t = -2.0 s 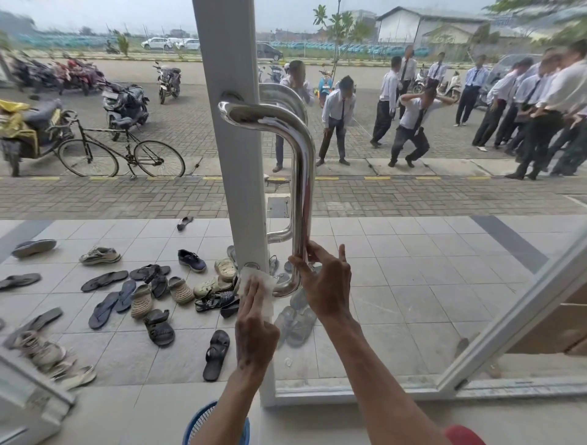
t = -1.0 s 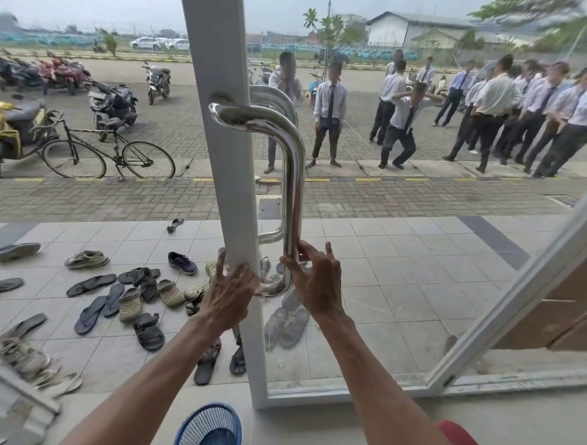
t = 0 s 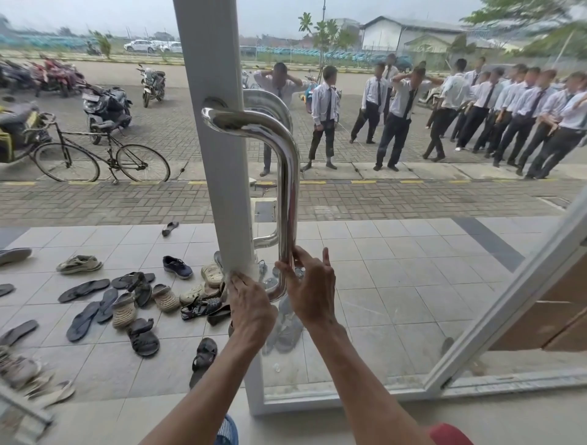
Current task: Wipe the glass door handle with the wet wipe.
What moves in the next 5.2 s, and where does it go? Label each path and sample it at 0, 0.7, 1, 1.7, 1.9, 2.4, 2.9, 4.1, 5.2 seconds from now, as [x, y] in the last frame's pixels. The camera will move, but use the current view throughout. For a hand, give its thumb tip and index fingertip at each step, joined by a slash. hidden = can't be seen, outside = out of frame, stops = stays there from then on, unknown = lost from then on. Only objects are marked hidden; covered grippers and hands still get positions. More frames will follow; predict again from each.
white wet wipe: hidden [250, 277] [248, 279] [244, 286] [270, 289] [290, 293] [283, 282] [286, 259] [286, 246]
left hand: [264, 306]/[235, 271] [237, 288]/[246, 272] [239, 293]/[235, 282] [255, 320]/[253, 286] [270, 324]/[273, 285] [295, 288]/[287, 282] [276, 267]/[285, 290] [247, 290]/[240, 277] [233, 226]/[210, 211]
right hand: [277, 258]/[284, 247] [276, 257]/[284, 244] [277, 257]/[284, 245] [278, 259]/[285, 246] [276, 261]/[285, 248] [303, 282]/[304, 279] [276, 285]/[288, 275] [275, 262]/[291, 253] [272, 252]/[292, 245]

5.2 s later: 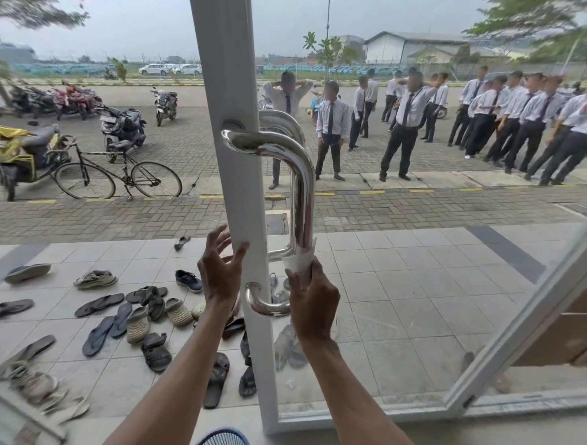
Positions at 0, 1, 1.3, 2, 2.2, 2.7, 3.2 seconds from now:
white wet wipe: [301, 260] [303, 203] [292, 216] [317, 211] [318, 220] [306, 218] [293, 217]
left hand: [248, 241]/[226, 227] [247, 236]/[229, 215] [249, 229]/[222, 197] stops
right hand: [287, 266]/[307, 259] [287, 204]/[306, 200] [284, 218]/[303, 217] [302, 230]/[299, 223] [320, 198]/[288, 226] [296, 206]/[295, 199] [295, 224]/[309, 211]

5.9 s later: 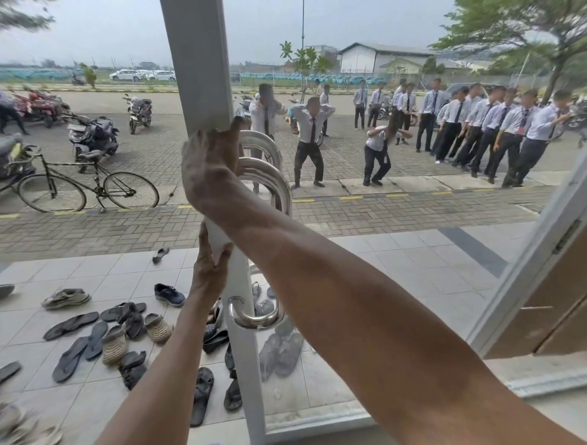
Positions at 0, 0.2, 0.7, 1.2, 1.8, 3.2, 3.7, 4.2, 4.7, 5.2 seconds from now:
white wet wipe: hidden hidden hidden [201, 161] [271, 182] [284, 268] [281, 269] [280, 270] [277, 277] [282, 293]

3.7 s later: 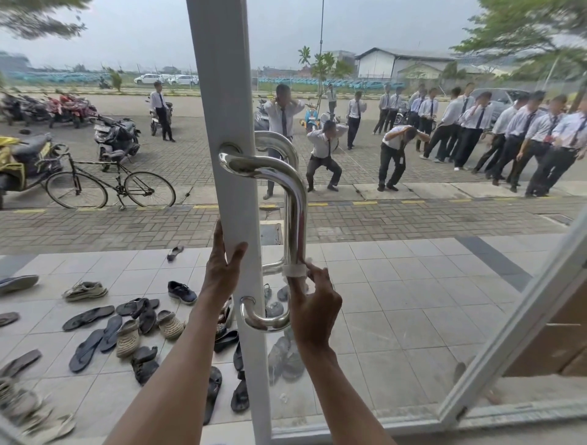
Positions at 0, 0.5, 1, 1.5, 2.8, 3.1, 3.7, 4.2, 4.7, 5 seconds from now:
white wet wipe: [294, 271] [293, 272] [290, 279] [294, 295] hidden hidden [297, 314] [295, 248] [281, 173] [235, 215]
right hand: [289, 269]/[303, 264] [287, 267]/[302, 256] [294, 272]/[301, 263] [293, 286]/[300, 279] [247, 297]/[245, 305] [242, 301]/[247, 318] [281, 309]/[296, 298] [282, 242]/[300, 230] [261, 180]/[279, 156] [230, 160]/[219, 159]

